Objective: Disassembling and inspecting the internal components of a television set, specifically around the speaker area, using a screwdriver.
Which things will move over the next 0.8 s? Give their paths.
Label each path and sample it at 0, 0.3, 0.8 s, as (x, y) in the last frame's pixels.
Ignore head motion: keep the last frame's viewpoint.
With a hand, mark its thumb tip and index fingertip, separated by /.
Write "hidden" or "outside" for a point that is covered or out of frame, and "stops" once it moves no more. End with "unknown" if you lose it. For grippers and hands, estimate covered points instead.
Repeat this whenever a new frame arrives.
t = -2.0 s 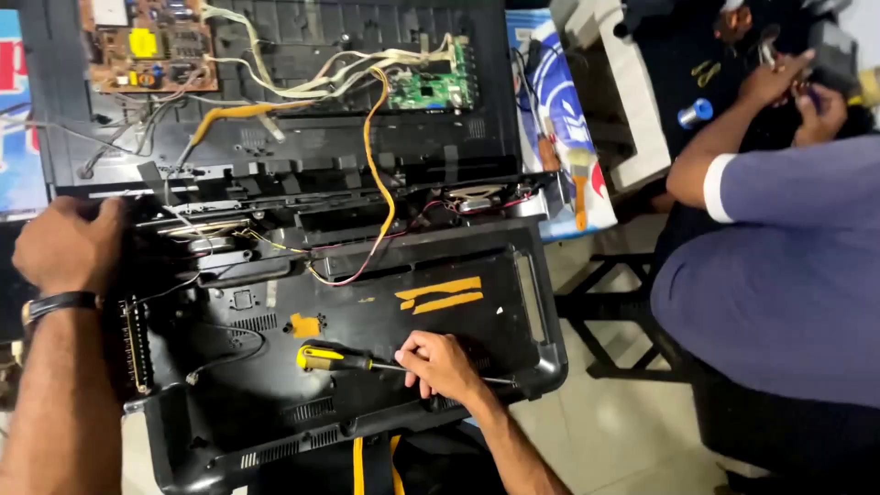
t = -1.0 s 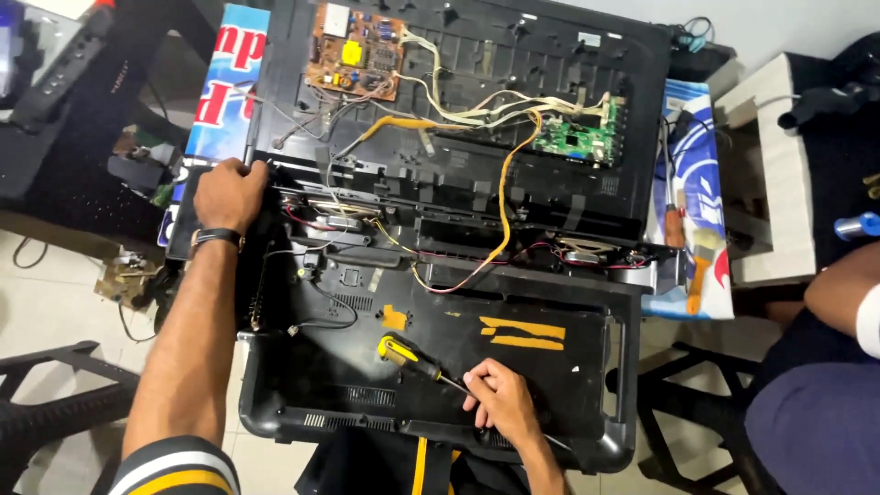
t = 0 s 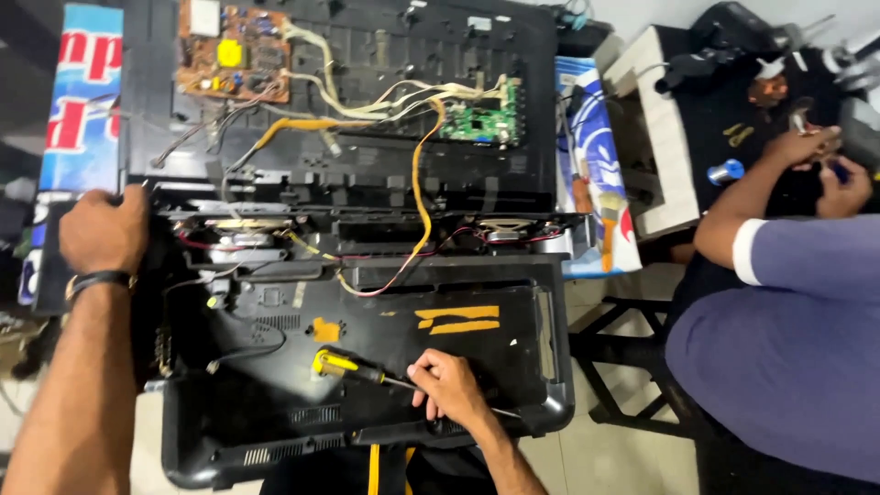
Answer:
left hand: (132, 188)/(125, 211) (121, 183)/(38, 155) (154, 178)/(148, 161)

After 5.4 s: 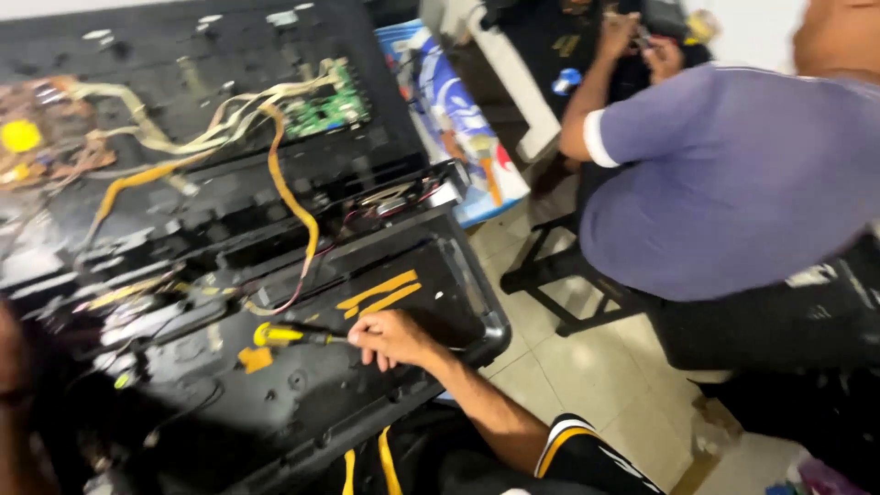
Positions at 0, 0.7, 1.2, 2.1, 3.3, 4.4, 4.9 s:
yellow and black screwdriver: (327, 338) (321, 345) (323, 346) (318, 346) (319, 348) (239, 368) (276, 425)
left hand: (40, 298)/(21, 284) outside outside outside outside outside outside
right hand: (352, 338)/(350, 344) (345, 343)/(345, 353) (345, 342)/(344, 352) (341, 341)/(343, 352) (340, 343)/(340, 353) (284, 395)/(260, 389) unknown

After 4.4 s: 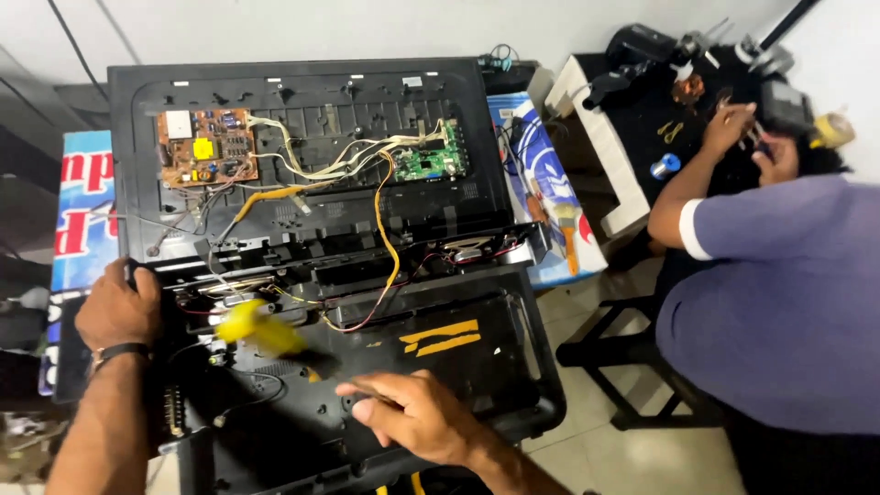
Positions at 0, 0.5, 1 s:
yellow and black screwdriver: (327, 373) (337, 435) (345, 483)

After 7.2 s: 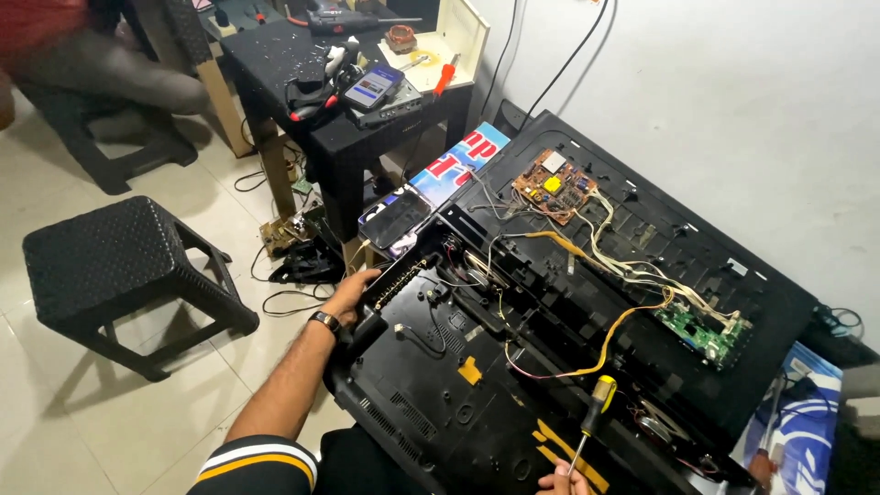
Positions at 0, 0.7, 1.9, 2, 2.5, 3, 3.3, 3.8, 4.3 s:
yellow and black screwdriver: (586, 433) (591, 439) (585, 433) (586, 432) (615, 452) outside outside outside outside
black plastic TV back cover: (481, 406) (488, 424) (482, 425) (483, 423) (486, 420) (487, 429) (493, 417) (476, 405) (473, 414)
left hand: (379, 270)/(377, 278) (362, 290)/(360, 294) (359, 375)/(359, 385) (356, 380)/(356, 389) (339, 387)/(338, 395) (324, 384)/(323, 390) (312, 388)/(312, 392) (314, 387)/(314, 389) (321, 362)/(321, 363)
right hand: (568, 459)/(558, 453) (569, 474)/(562, 467) (564, 467)/(557, 462) (564, 466)/(557, 461) (589, 490)/(585, 484) outside outside outside outside

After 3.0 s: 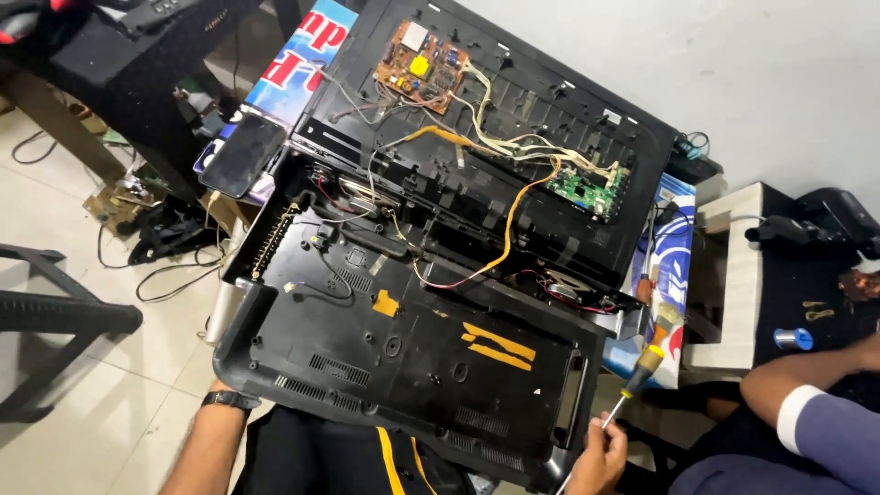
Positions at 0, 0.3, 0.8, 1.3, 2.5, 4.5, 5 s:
yellow and black screwdriver: (626, 395) (615, 381) (600, 371) (612, 385) (670, 483) hidden (598, 366)
black plastic TV back cover: (415, 341) (415, 333) (397, 326) (395, 337) (404, 337) stops
left hand: (227, 363)/(230, 368) (215, 372)/(218, 375) (220, 368)/(221, 369) (217, 339)/(218, 340) (384, 314)/(396, 295) (377, 306)/(378, 306) (378, 303)/(378, 303)
right hand: (596, 421)/(600, 420) (589, 412)/(588, 416) (575, 406)/(573, 406) (587, 415)/(583, 416) (679, 480)/(652, 469) unknown

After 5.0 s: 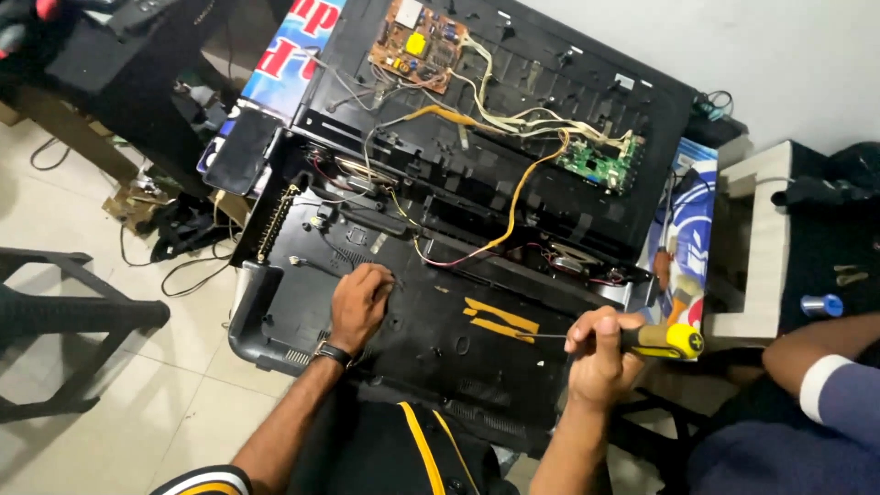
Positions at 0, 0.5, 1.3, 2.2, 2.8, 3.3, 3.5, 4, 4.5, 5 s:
left hand: (390, 286)/(390, 286) (391, 283)/(389, 285) (374, 270)/(379, 265) (393, 283)/(394, 284) stops

